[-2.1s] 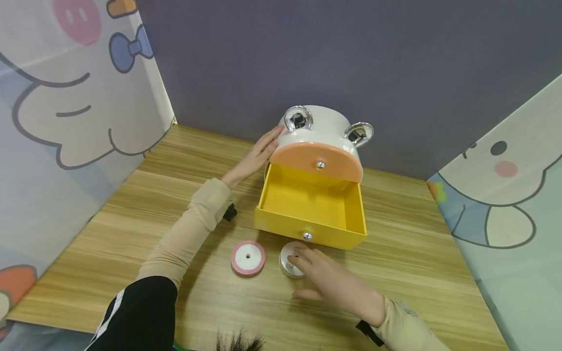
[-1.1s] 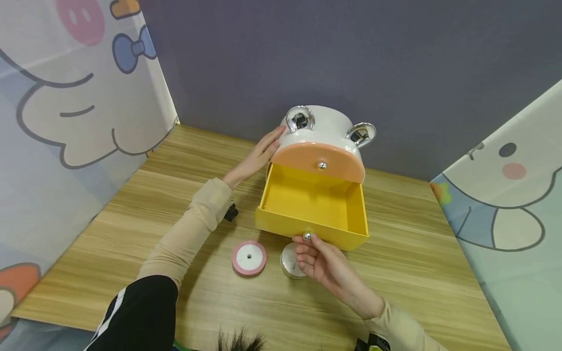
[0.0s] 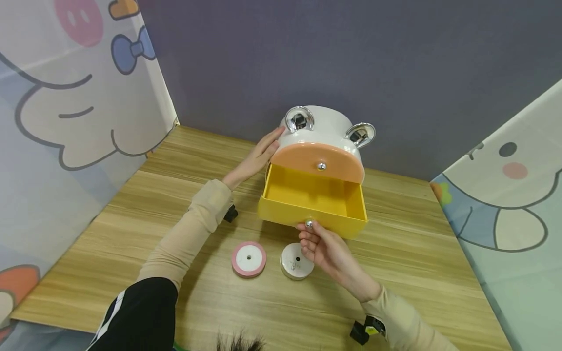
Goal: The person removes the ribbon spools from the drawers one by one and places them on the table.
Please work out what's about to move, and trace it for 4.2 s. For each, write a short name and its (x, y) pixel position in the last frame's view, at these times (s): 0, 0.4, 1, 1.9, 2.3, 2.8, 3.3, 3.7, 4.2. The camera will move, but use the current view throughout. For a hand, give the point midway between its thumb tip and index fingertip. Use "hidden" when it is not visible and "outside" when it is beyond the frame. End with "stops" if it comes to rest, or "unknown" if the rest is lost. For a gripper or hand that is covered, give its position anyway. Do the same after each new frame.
yellow drawer: (313, 202) (313, 195) (314, 188) (314, 182) stops
right hand: (306, 226) (307, 214) (308, 198) (308, 188) (308, 188) (308, 188) (308, 187) (307, 188) (307, 205)

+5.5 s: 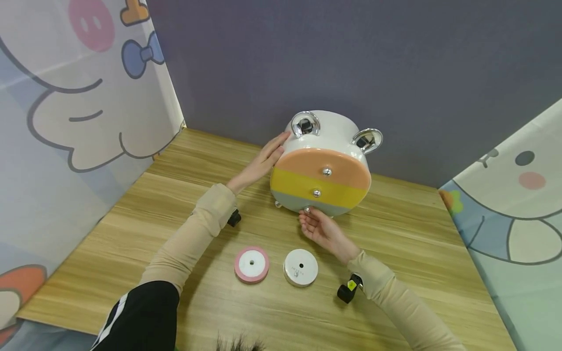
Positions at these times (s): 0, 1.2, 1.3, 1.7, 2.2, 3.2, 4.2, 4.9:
gray-green drawer: (310, 206) (309, 211) (309, 211) (309, 213) (309, 216) stops
white ribbon spool: (300, 267) (300, 267) (299, 267) (298, 270) (297, 275) (295, 279) stops
right hand: (306, 212) (304, 226) (304, 226) (303, 230) (304, 235) (308, 256) (306, 217) (302, 217)

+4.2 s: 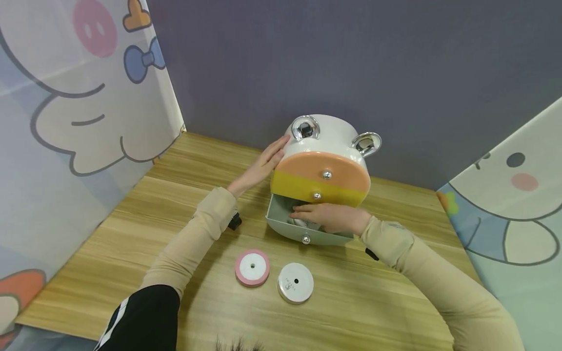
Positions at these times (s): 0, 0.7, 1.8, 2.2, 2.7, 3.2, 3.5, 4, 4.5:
yellow ribbon spool with large holes: (306, 218) hidden (317, 221) (336, 234) (368, 260) (371, 280) (368, 286) (360, 290) (359, 290)
right hand: (307, 220) (302, 220) (317, 227) (335, 241) (363, 264) (369, 282) (367, 289) (355, 296) (351, 295)

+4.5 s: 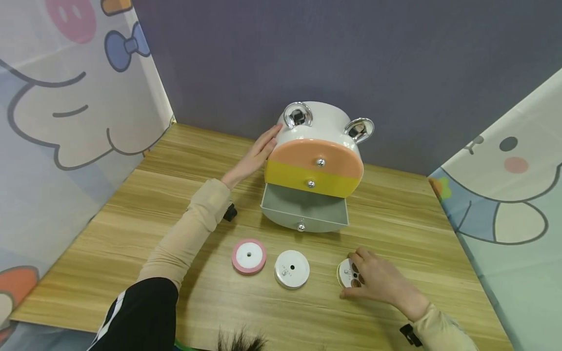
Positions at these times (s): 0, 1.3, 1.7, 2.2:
right hand: (346, 281) (301, 234) (301, 229) (302, 220)

